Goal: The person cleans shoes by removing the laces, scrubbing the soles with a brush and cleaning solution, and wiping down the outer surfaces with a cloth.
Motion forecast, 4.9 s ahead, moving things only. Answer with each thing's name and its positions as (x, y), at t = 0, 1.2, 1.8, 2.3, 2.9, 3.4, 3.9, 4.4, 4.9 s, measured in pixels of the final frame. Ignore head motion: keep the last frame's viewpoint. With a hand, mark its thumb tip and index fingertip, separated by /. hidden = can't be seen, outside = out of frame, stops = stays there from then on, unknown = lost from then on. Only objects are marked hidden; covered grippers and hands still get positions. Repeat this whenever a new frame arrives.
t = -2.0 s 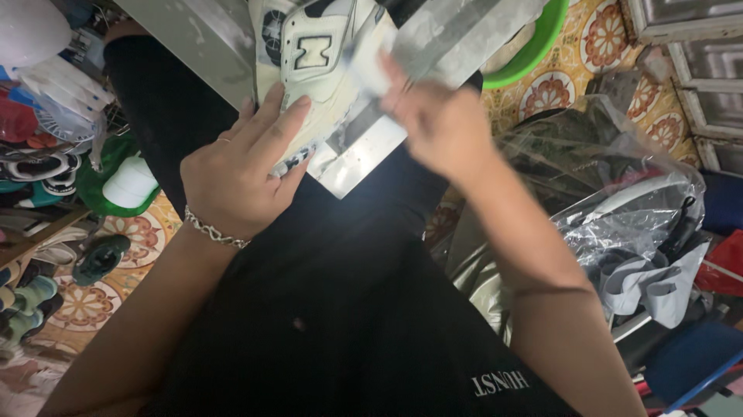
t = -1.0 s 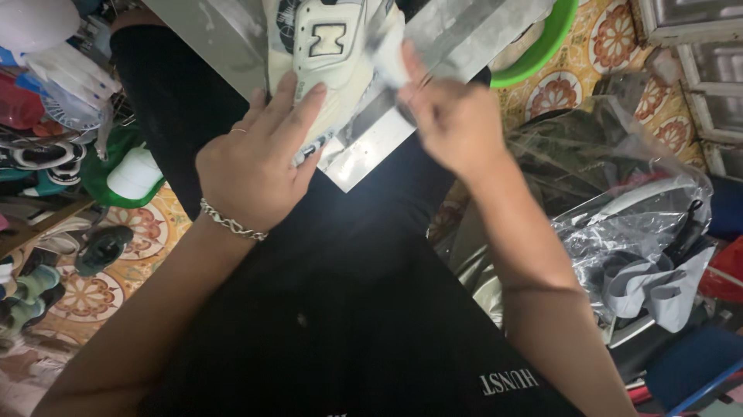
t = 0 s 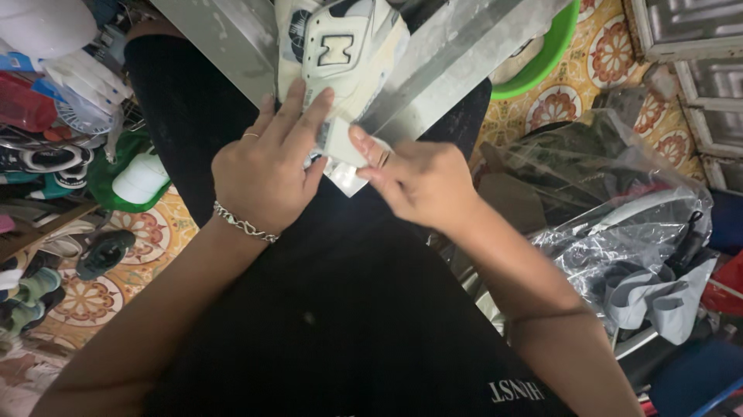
white sneaker with N logo: (337, 58) (344, 43) (353, 42) (350, 45) (311, 84) (312, 75) (285, 68) (288, 43) (300, 53)
white scrub brush: (346, 141) (369, 146) (353, 161) (400, 86) (407, 60) (343, 113) (397, 58) (443, 107) (440, 122)
left hand: (324, 152)/(325, 87) (350, 143)/(345, 89) (352, 151)/(348, 86) (359, 149)/(346, 92) (276, 178)/(259, 133) (245, 156)/(259, 124) (251, 110)/(283, 71) (399, 93)/outside (432, 95)/outside
right hand: (375, 157)/(375, 133) (388, 160)/(391, 120) (382, 169)/(382, 145) (400, 120)/(402, 105) (400, 107)/(404, 105) (373, 135)/(377, 94) (408, 93)/(407, 79) (444, 123)/(460, 87) (455, 132)/(473, 95)

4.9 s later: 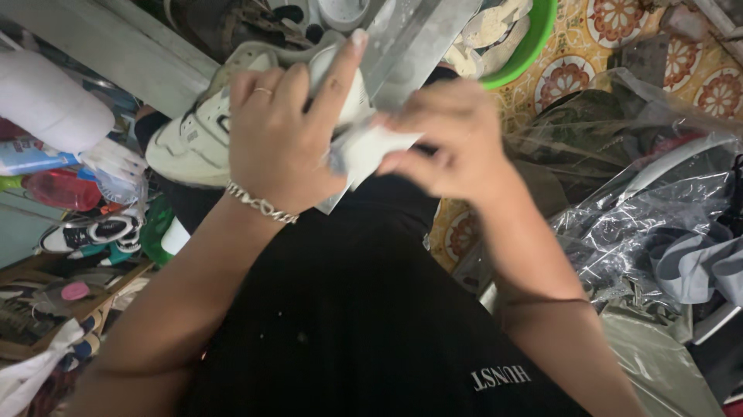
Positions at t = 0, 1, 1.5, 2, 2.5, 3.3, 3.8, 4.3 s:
white sneaker with N logo: (218, 130) (225, 131) (218, 133) (221, 136) (346, 94) (298, 120) (289, 130) (289, 139)
white scrub brush: (368, 151) (395, 141) (366, 171) (406, 141) (427, 128) (344, 179) (318, 212) (343, 160)
left hand: (359, 127)/(348, 38) (350, 135)/(357, 54) (370, 145)/(359, 53) (358, 148)/(370, 61) (367, 140)/(348, 62) (327, 181)/(271, 112) (318, 200)/(250, 168) (309, 200)/(250, 182)
right hand: (384, 156)/(393, 118) (393, 170)/(401, 132) (397, 171)/(398, 130) (403, 169)/(402, 121) (434, 145)/(449, 107) (361, 196)/(360, 155) (339, 212)/(341, 184) (343, 185)/(350, 158)

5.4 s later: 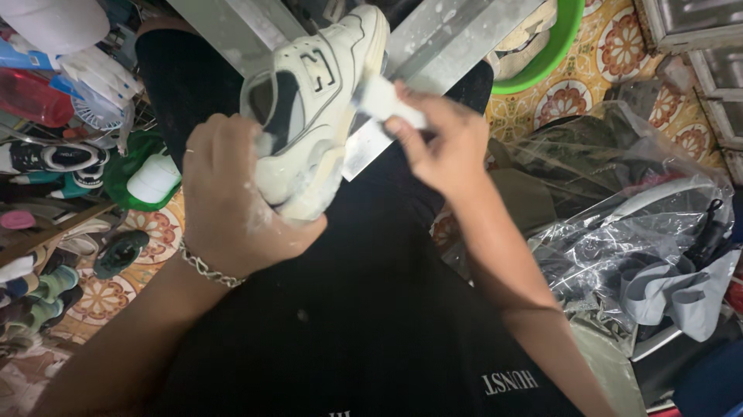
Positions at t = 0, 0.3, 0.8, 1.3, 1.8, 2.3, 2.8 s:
white sneaker with N logo: (317, 107) (315, 110) (311, 116) (305, 116) (312, 106) (296, 109) (297, 113)
white scrub brush: (384, 101) (385, 97) (402, 83) (371, 114) (366, 117) (408, 50) (393, 68)
left hand: (311, 177)/(262, 130) (314, 189)/(264, 142) (311, 195)/(258, 144) (301, 202)/(237, 132) (306, 192)/(253, 128) (281, 209)/(226, 125) (275, 218)/(227, 129)
right hand: (379, 125)/(393, 97) (380, 124)/(397, 102) (395, 115)/(411, 87) (389, 125)/(399, 88) (397, 117)/(403, 83) (407, 82)/(419, 57) (405, 91)/(412, 59)

